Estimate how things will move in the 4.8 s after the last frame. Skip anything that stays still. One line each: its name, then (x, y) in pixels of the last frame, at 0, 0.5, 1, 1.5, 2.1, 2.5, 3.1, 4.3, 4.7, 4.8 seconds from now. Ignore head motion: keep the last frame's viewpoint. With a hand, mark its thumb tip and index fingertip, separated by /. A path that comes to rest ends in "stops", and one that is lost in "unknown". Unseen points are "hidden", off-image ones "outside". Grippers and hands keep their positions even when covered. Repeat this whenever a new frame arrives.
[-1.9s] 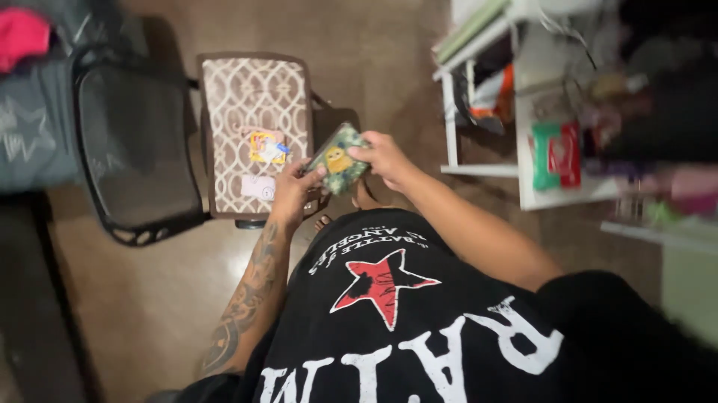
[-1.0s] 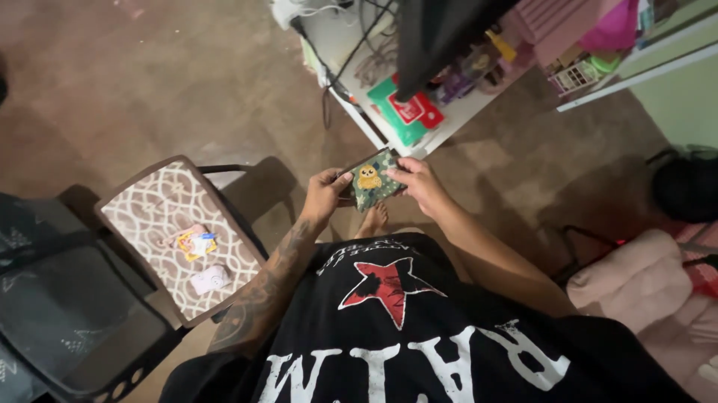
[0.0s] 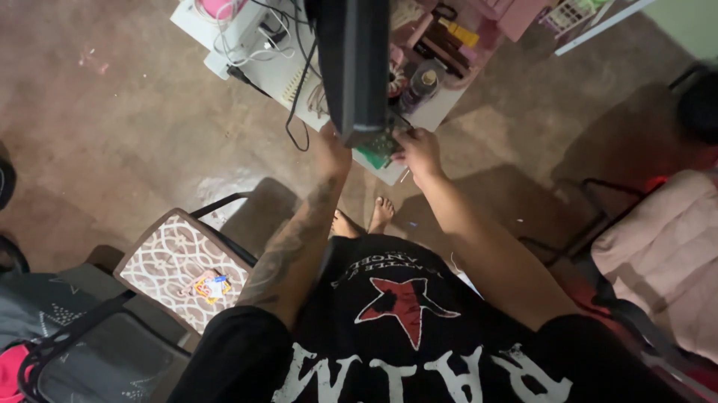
pink keyboard with wrist rest: (507, 9) (507, 9) (507, 9) (507, 9) (507, 9) (507, 9) (507, 9) (507, 9) outside outside
left hand: (346, 131)/(346, 117) (349, 141)/(326, 123) (395, 181)/(387, 166) (438, 177)/(437, 162) (561, 96)/(551, 95) (509, 51)/(509, 59) (498, 53)/(503, 52) (498, 49)/(499, 50) (502, 6)/(493, 18) (492, 1)/(485, 9)
right hand: (396, 130)/(398, 138) (397, 132)/(397, 143) (425, 166)/(422, 179) (458, 156)/(450, 165) (618, 94)/(608, 108) (617, 24)/(610, 38) outside outside outside outside

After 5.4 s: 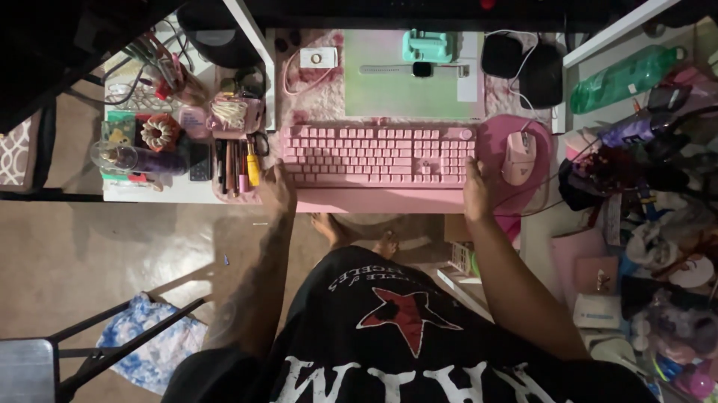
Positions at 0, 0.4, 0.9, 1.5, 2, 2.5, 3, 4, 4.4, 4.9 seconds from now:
left hand: (279, 161)/(283, 174) (283, 161)/(285, 165) (352, 106)/(344, 107) (343, 100)/(332, 104) (341, 106)/(329, 106) (327, 160)/(318, 151) (286, 209)/(277, 205) (312, 158)/(312, 148) (306, 175)/(305, 169) (299, 175)/(299, 172)
right hand: (471, 161)/(470, 176) (465, 162)/(468, 163) (471, 111)/(478, 106) (476, 119)/(484, 103) (474, 116)/(482, 101) (467, 173)/(485, 160) (463, 214)/(465, 212) (344, 120)/(351, 102) (376, 113)/(376, 113) (334, 105)/(338, 105)

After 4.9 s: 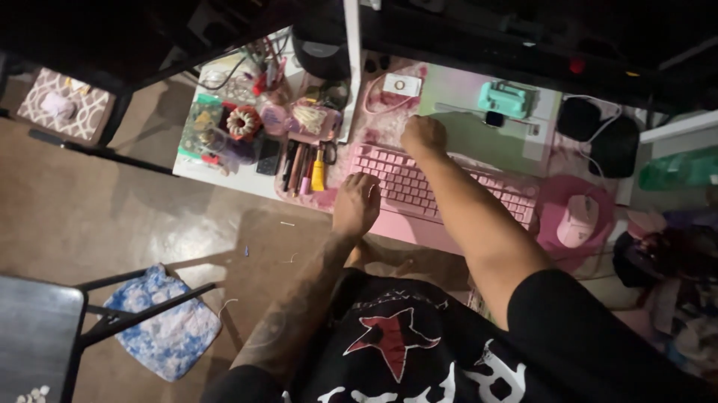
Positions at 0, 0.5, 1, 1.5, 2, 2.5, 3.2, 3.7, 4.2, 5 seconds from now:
black handheld air blower: hidden hidden hidden outside outside outside (566, 401) (535, 322) (534, 213) (509, 170)
left hand: (374, 188)/(376, 185) (327, 220)/(325, 215) (387, 259)/(379, 240) (445, 296)/(457, 272) (436, 370)/(456, 351) outside outside/(495, 390) (480, 333)/(477, 322) (449, 260)/(445, 250) (445, 210)/(438, 200)
right hand: (410, 128)/(412, 129) (349, 252)/(353, 248) (412, 262)/(413, 238) (475, 309)/(490, 294) (463, 397)/(480, 389) outside outside (572, 348)/(541, 327) (566, 224)/(544, 211) (534, 171)/(511, 163)

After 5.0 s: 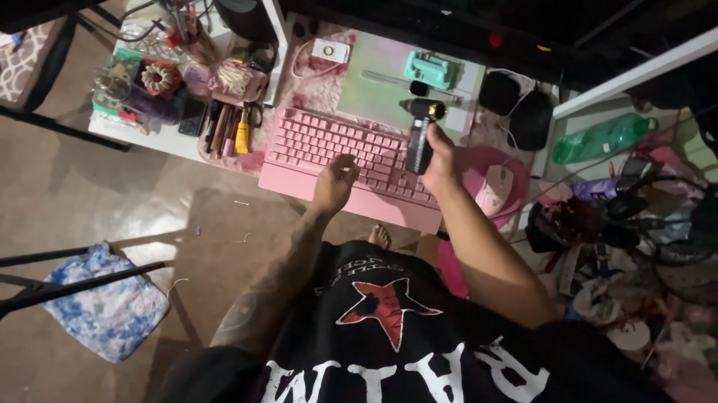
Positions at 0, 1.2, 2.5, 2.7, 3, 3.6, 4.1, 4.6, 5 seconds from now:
black handheld air blower: (421, 131) (490, 122) (353, 160) (373, 172) (399, 189) (295, 214) (343, 262) (432, 360) (460, 388)
left hand: (357, 167)/(354, 159) (372, 150)/(368, 139) (308, 174)/(302, 164) (308, 175)/(299, 164) (304, 180)/(296, 169) (257, 202)/(255, 190) (309, 229)/(309, 218) (408, 314)/(410, 305) (442, 393)/(459, 374)
right hand: (432, 125)/(416, 120) (499, 113)/(497, 104) (357, 150)/(342, 153) (373, 163)/(360, 165) (402, 179)/(385, 180) (292, 208)/(280, 205) (348, 260)/(337, 249) (430, 363)/(432, 349) (445, 401)/(475, 395)

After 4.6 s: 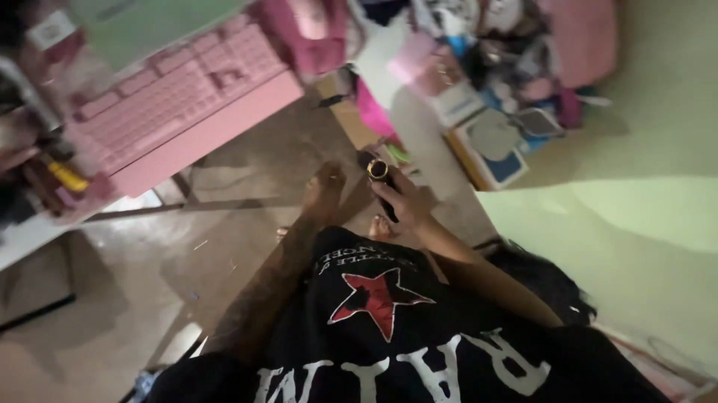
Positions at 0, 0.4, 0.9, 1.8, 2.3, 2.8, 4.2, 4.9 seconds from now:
black handheld air blower: (381, 184) (415, 179) (322, 215) outside outside outside outside outside
left hand: (340, 174)/(336, 166) (411, 198)/(407, 171) (307, 246)/(297, 233) outside outside outside outside outside
right hand: (376, 185)/(374, 176) (417, 201)/(429, 173) (330, 248)/(321, 217) outside outside outside outside outside

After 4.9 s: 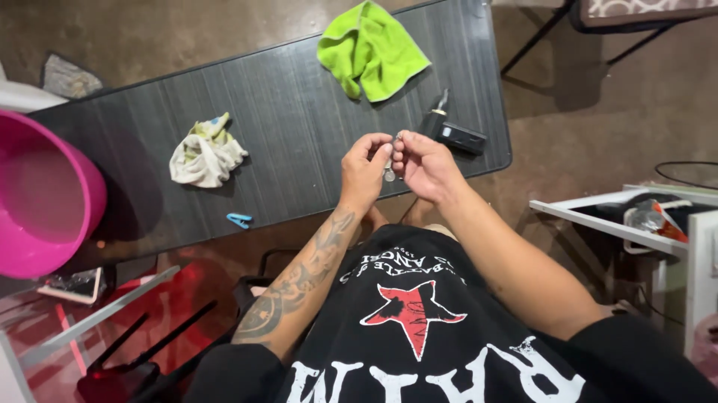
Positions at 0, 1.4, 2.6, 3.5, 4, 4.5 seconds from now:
left hand: (387, 145)/(389, 139) outside outside outside outside (521, 314)/(515, 299)
right hand: (408, 132)/(401, 138) outside outside outside outside (580, 316)/(578, 307)

